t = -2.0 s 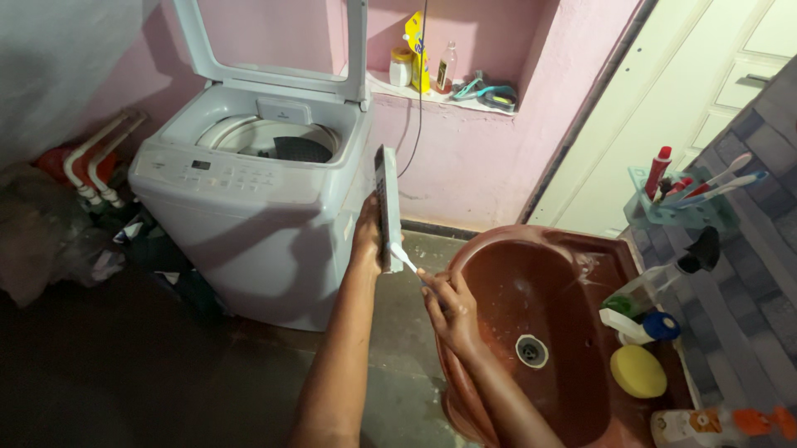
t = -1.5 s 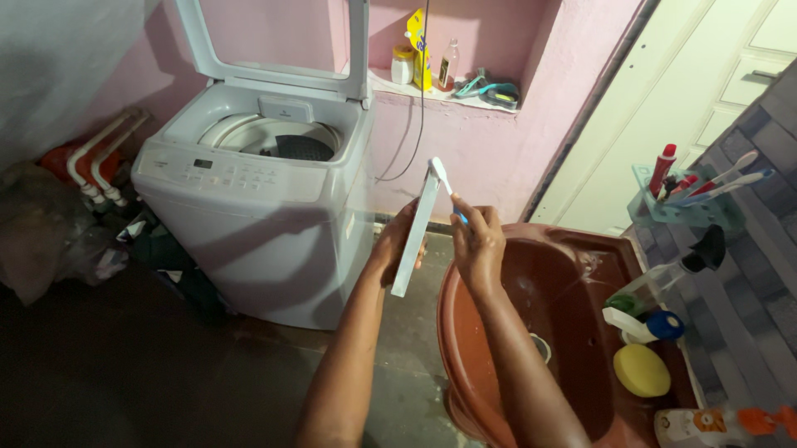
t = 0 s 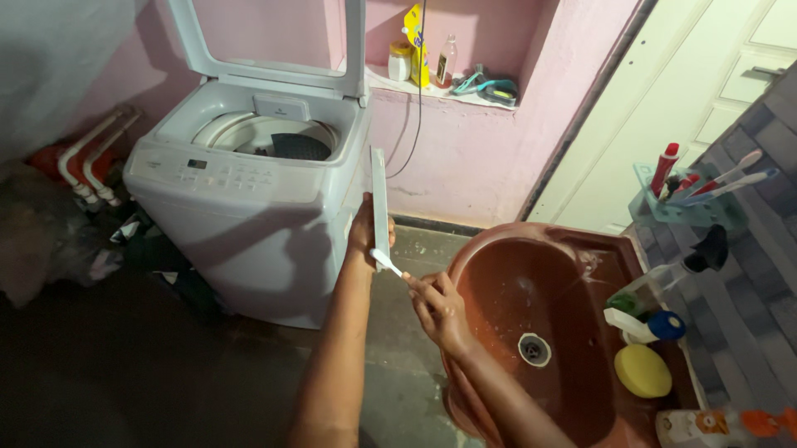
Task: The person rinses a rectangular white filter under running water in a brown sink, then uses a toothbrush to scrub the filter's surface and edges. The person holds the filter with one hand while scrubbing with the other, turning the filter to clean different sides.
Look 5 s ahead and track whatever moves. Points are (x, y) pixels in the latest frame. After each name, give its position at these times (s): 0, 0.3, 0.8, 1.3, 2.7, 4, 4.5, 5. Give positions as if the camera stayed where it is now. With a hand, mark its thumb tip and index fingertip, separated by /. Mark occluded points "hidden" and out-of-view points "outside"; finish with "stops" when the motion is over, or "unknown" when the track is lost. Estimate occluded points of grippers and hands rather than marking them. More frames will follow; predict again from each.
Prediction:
white rectangular lint filter: (380, 208) (403, 217) (384, 211) (394, 213) (424, 227) (402, 216) (398, 208) (403, 208)
white and blue toothbrush: (406, 277) (426, 229) (408, 290) (414, 275) (451, 215) (430, 236) (434, 244) (432, 232)
left hand: (364, 193)/(381, 211) (390, 198)/(407, 213) (368, 195)/(394, 212) (378, 202)/(407, 199) (404, 219)/(433, 218) (397, 212)/(400, 202) (392, 205)/(393, 193) (404, 214)/(400, 197)
right hand: (416, 295)/(409, 277) (437, 254)/(433, 233) (419, 305)/(410, 286) (422, 292)/(417, 275) (454, 230)/(456, 212) (436, 255)/(434, 233) (441, 260)/(439, 241) (435, 249)/(436, 228)

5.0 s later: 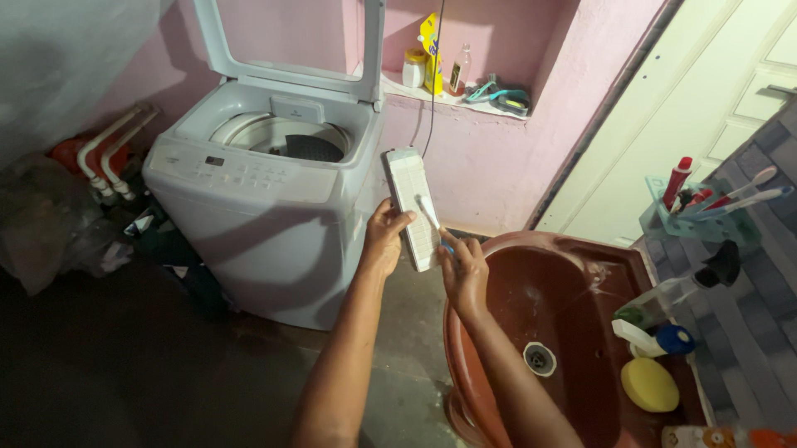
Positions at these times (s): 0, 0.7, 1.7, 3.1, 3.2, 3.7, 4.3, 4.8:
white rectangular lint filter: (412, 209) (407, 198) (412, 194) (399, 185) (392, 183) (399, 186) stops
white and blue toothbrush: (441, 233) (438, 254) (443, 244) (423, 264) (430, 266) (426, 269) (424, 264) (446, 252)
left hand: (413, 215)/(409, 198) (404, 206)/(399, 184) (403, 206)/(410, 200) (394, 200)/(395, 188) (385, 198)/(387, 186) (393, 200)/(396, 190) stops
right hand: (443, 250)/(444, 230) (440, 271)/(441, 251) (447, 264)/(449, 242) (428, 281)/(425, 262) (435, 284)/(433, 266) (432, 289)/(430, 270) (430, 282)/(427, 262) (450, 269)/(450, 249)

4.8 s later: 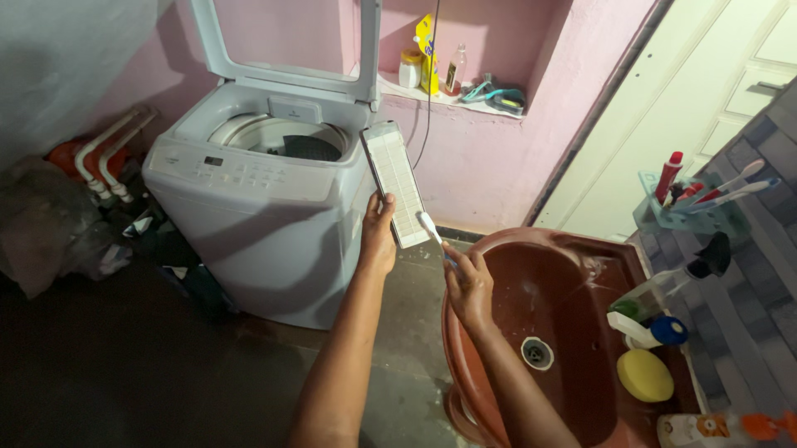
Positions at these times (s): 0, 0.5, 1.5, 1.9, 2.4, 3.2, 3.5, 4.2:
white rectangular lint filter: (396, 184) (397, 184) (395, 185) (409, 192) (394, 194) (412, 202) (391, 190) (402, 196)
white and blue toothbrush: (443, 248) (446, 246) (436, 247) (442, 214) (429, 252) (439, 213) (417, 253) (424, 220)
left hand: (390, 197)/(392, 185) (391, 198)/(394, 187) (390, 199)/(391, 186) (399, 204)/(403, 187) (378, 203)/(380, 193) (396, 201)/(405, 200) (383, 194)/(389, 186) (381, 197)/(399, 182)
right hand: (448, 265)/(448, 245) (451, 266)/(451, 246) (440, 265)/(439, 245) (445, 235)/(446, 216) (432, 266)/(432, 247) (445, 226)/(441, 212) (423, 267)/(421, 250) (430, 235)/(429, 219)

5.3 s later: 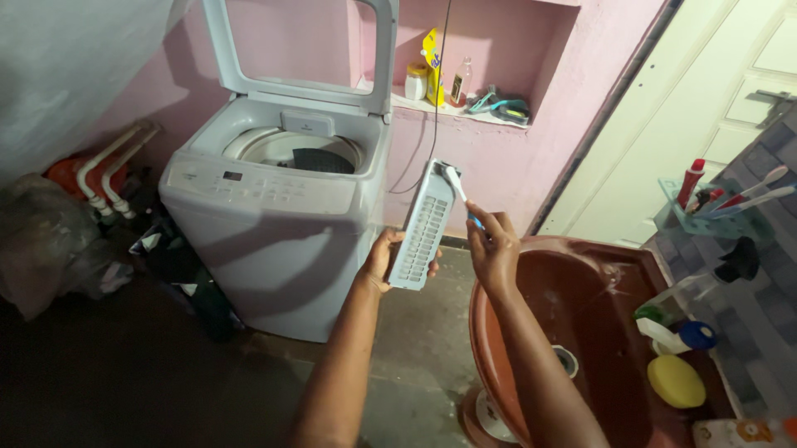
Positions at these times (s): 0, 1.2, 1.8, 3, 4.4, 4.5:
white rectangular lint filter: (423, 225) (448, 237) (433, 218) (422, 232) (409, 223) (410, 223)
white and blue toothbrush: (468, 205) (504, 215) (466, 284) (471, 277) (464, 275) (464, 275)
left hand: (400, 230)/(435, 236) (438, 246)/(454, 247) (420, 219)/(446, 225) (404, 222)/(427, 220) (393, 215)/(416, 215) (394, 214)/(418, 214)
right hand: (470, 223)/(472, 203) (515, 234)/(510, 214) (476, 303)/(472, 285) (488, 298)/(476, 277) (485, 290)/(468, 273) (484, 292)/(468, 275)

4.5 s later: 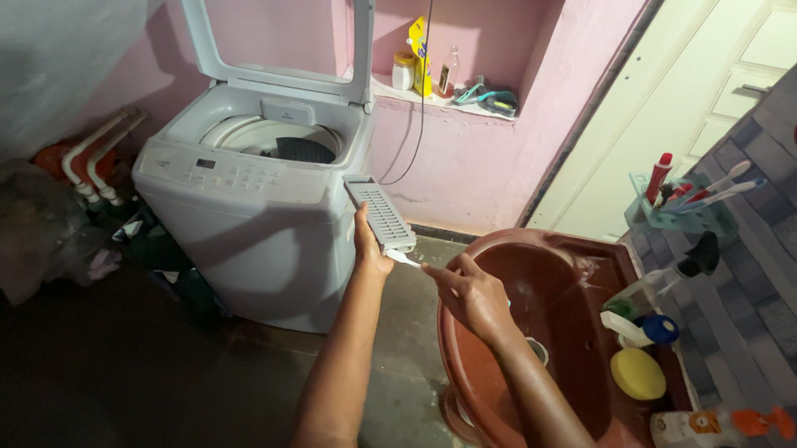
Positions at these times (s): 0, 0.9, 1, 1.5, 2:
white rectangular lint filter: (380, 213) (378, 217) (378, 217) (408, 217) (429, 241)
white and blue toothbrush: (422, 266) (442, 266) (443, 266) (452, 253) (479, 265)
left hand: (363, 204)/(389, 204) (359, 207)/(383, 204) (360, 207)/(382, 203) (391, 211)/(414, 213) (422, 237)/(437, 243)
right hand: (441, 284)/(426, 267) (454, 284)/(445, 264) (455, 283)/(446, 264) (460, 270)/(455, 250) (489, 291)/(484, 262)

